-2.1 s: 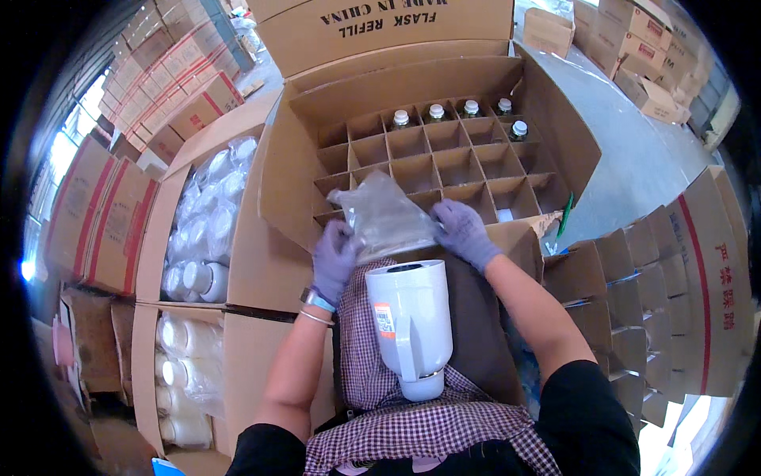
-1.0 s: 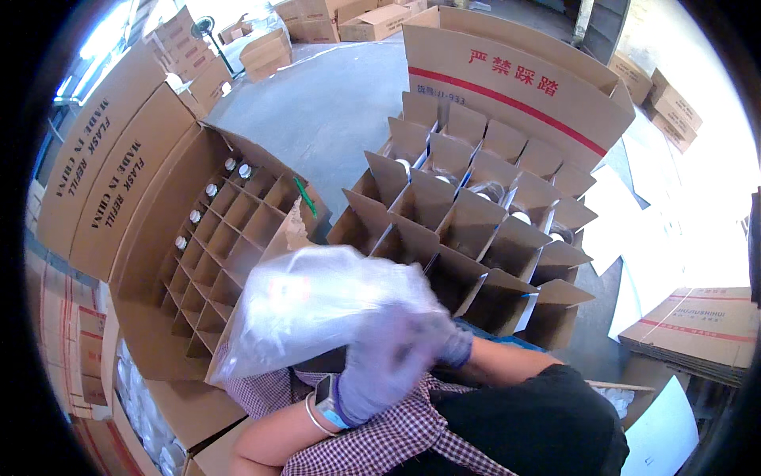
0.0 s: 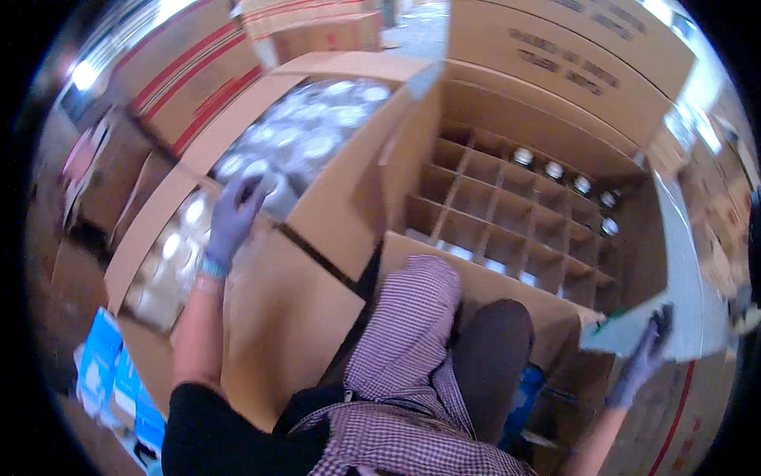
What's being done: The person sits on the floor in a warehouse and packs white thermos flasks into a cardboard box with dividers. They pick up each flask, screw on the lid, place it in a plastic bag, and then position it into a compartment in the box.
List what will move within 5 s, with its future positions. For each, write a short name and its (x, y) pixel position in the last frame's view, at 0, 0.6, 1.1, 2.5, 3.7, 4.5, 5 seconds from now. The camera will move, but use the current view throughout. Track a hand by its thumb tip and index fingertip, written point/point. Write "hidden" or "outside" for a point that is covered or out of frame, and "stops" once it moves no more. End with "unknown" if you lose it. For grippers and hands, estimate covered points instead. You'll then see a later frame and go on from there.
white thermos flask: (277, 195) (271, 206) (267, 200) (470, 405) (392, 248) (452, 323) (531, 288)
white cup lid: (258, 176) hidden hidden (531, 391) (530, 239) stops
white flask base with black center: hidden hidden hidden hidden (302, 215) (362, 265) (454, 205)
left hand: (260, 196)/(260, 181) (267, 187)/(251, 163) (264, 179)/(246, 143) (430, 391)/(429, 320) (292, 245)/(311, 236) (361, 271)/(374, 275) (454, 235)/(454, 222)
right hand: (650, 332)/(665, 315) (487, 335)/(511, 296) (446, 320)/(475, 271) (515, 403)/(546, 363) (478, 256)/(488, 230) (472, 388)/(513, 345) (559, 357)/(590, 333)

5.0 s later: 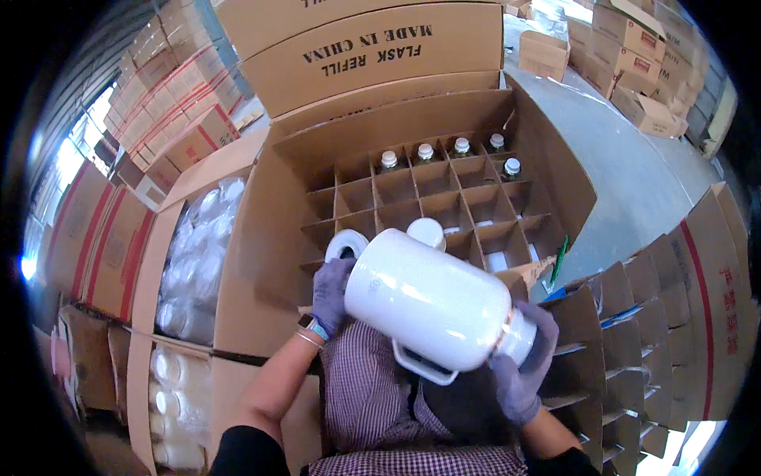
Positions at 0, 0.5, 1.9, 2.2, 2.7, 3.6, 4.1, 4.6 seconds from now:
white thermos flask: (430, 302) (414, 350) (395, 405) (357, 429) outside (319, 408) (292, 359) (357, 432)
white cup lid: (426, 234) (426, 234) (426, 234) (426, 234) (426, 234) (426, 234) (373, 276) hidden
white flask base with black center: (346, 248) (367, 285) stops
glass flask liner with white stopper: (389, 162) (390, 165) hidden (429, 424) outside (364, 417) (342, 330) (340, 434)
left hand: (355, 277)/(351, 266) (402, 169)/(388, 156) (340, 411)/(334, 373) (337, 408)/(335, 368) unknown
right hand: (493, 356)/(525, 311) (503, 345)/(511, 315) (479, 362)/(471, 348) outside/(415, 444) outside/(356, 444) (335, 474)/(307, 417) (397, 295)/(379, 250) (404, 367)/(380, 376)

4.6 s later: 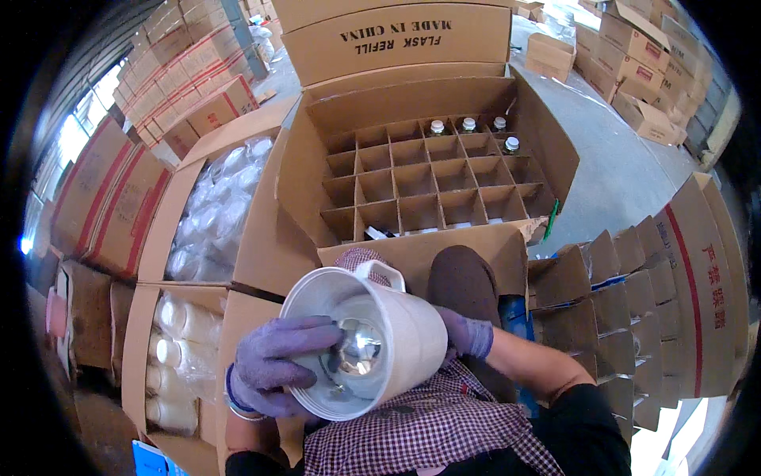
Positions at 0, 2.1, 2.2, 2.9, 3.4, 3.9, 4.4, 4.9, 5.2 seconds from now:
white thermos flask: (375, 342) (417, 299) (417, 299) (400, 304) (397, 322) (405, 306) (429, 329) (438, 324) (422, 345)
white cup lid: hidden (423, 356) (423, 356) (412, 363) (413, 367) (413, 369) (404, 373) (395, 377) (400, 373)
white flask base with black center: (378, 233) (390, 203) (362, 211) (390, 257) (386, 285) (393, 252) (439, 281) (443, 273) (444, 268)
left hand: (328, 401)/(299, 367) (408, 268)/(385, 204) (376, 255)/(343, 204) (371, 263)/(382, 257) (358, 289)/(379, 284) (360, 263)/(353, 246) (407, 333)/(388, 301) (448, 373)/(426, 319) (408, 370)/(396, 315)
right hand: (414, 290)/(390, 303) (395, 198)/(387, 186) (386, 204)/(388, 188) (416, 248)/(401, 250) (408, 262)/(392, 271) (406, 266)/(399, 239) (424, 314)/(406, 283) (419, 270)/(421, 275) (408, 327)/(382, 289)

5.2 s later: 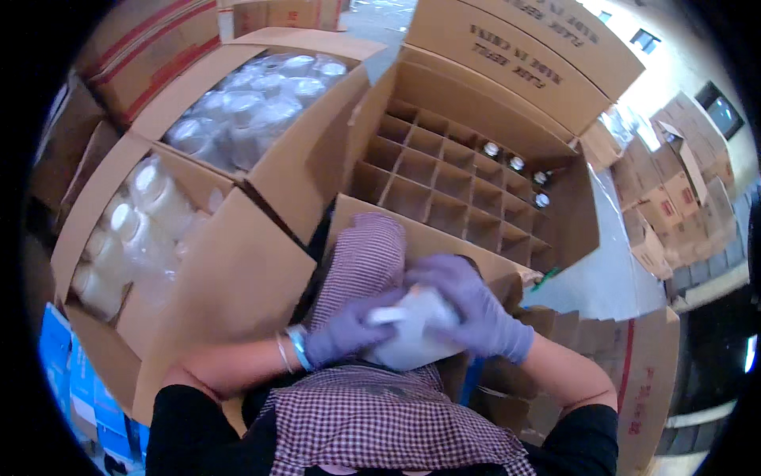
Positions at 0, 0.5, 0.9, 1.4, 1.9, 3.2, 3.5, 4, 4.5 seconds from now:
white thermos flask: (411, 331) (431, 302) (422, 290) (410, 293) (410, 293) (437, 265) (532, 312) (550, 385) hidden
white cup lid: (376, 349) (389, 347) (396, 345) (398, 347) (398, 347) (445, 328) (540, 373) hidden hidden
white flask base with black center: (455, 274) (460, 270) (437, 249) (432, 247) (428, 245) hidden hidden hidden hidden
clear plastic bag: (275, 124) (275, 124) (332, 42) (521, 127) (426, 123) (477, 257) (571, 324) (555, 380) hidden
left hand: (400, 350)/(406, 293) (285, 139)/(263, 123) (292, 17)/(312, 25) (488, 29)/(501, 49) (385, 154)/(384, 128) (407, 266)/(411, 257) (488, 399)/(490, 390) (426, 308)/(438, 299) (272, 130)/(264, 124)
right hand: (432, 311)/(421, 265) (445, 245)/(440, 227) (450, 236)/(448, 202) (432, 152)/(445, 136) (474, 204)/(477, 196) (405, 361)/(455, 317) (512, 355)/(542, 352) (558, 393)/(568, 401) (563, 348)/(569, 347)

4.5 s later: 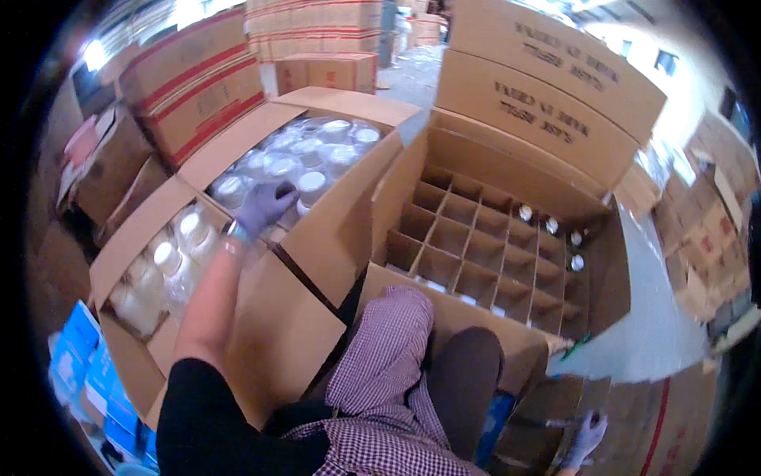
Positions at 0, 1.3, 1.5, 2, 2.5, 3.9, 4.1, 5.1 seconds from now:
white thermos flask: (309, 199) (408, 385) (408, 364) (330, 279) (381, 302) (478, 342) (481, 335) (451, 391)
white cup lid: (312, 183) (469, 400) (461, 404) (506, 278) stops
white flask base with black center: hidden (362, 375) (368, 339) (348, 304) (329, 267) (440, 264) stops
glass flask liner with white stopper: (524, 213) (524, 213) (524, 213) (524, 213) (524, 213) (514, 206) (522, 208) (378, 399)
left hand: (299, 200)/(293, 192) (356, 389)/(366, 349) (366, 382)/(367, 335) (273, 267)/(303, 253) (309, 284)/(334, 273) (511, 213)/(506, 196) (519, 215)/(509, 202) (356, 399)/(368, 349)
right hand: (588, 413)/(596, 411) (475, 406)/(483, 388) (480, 403)/(470, 391) (496, 280)/(522, 258) (437, 356)/(448, 313) (543, 379)/(531, 360) (541, 381)/(525, 362) (505, 366)/(510, 349)

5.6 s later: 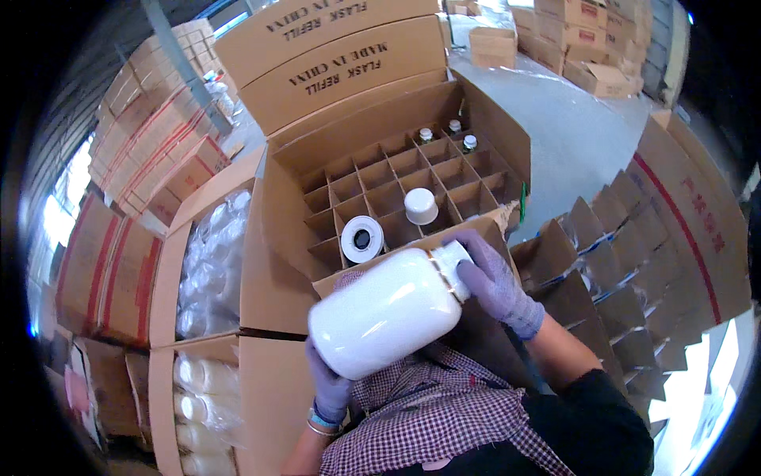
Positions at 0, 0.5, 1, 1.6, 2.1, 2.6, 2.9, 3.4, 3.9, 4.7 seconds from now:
white thermos flask: (384, 312) (369, 372) (358, 380) (320, 318) (324, 303) (386, 324) (395, 304) stops
white cup lid: (420, 206) (420, 206) (420, 206) (404, 236) (382, 278) (404, 329) (416, 355) stops
white flask base with black center: (361, 238) (361, 238) (361, 238) (361, 238) (361, 238) (361, 238) (363, 239) (330, 229) (334, 237) (361, 225)
glass flask liner with white stopper: (393, 361) (413, 342) (405, 362) (328, 271) (346, 285) (374, 306) hidden hidden hidden hidden
left hand: (361, 360)/(325, 327) (341, 351)/(367, 324) (324, 354)/(353, 332) (294, 353)/(312, 338) (309, 345)/(308, 342) (374, 346)/(365, 326) (391, 300)/(380, 275) (308, 234)/(331, 223) (358, 256)/(332, 227) (383, 264)/(363, 220)
right hand: (459, 274)/(448, 243) (397, 385)/(367, 311) (373, 405)/(353, 352) (400, 218)/(390, 198) (395, 286)/(374, 252) (391, 248)/(384, 230) (382, 238)/(365, 233) (357, 230)/(353, 185) (343, 247)/(345, 210) (362, 232)/(356, 202)

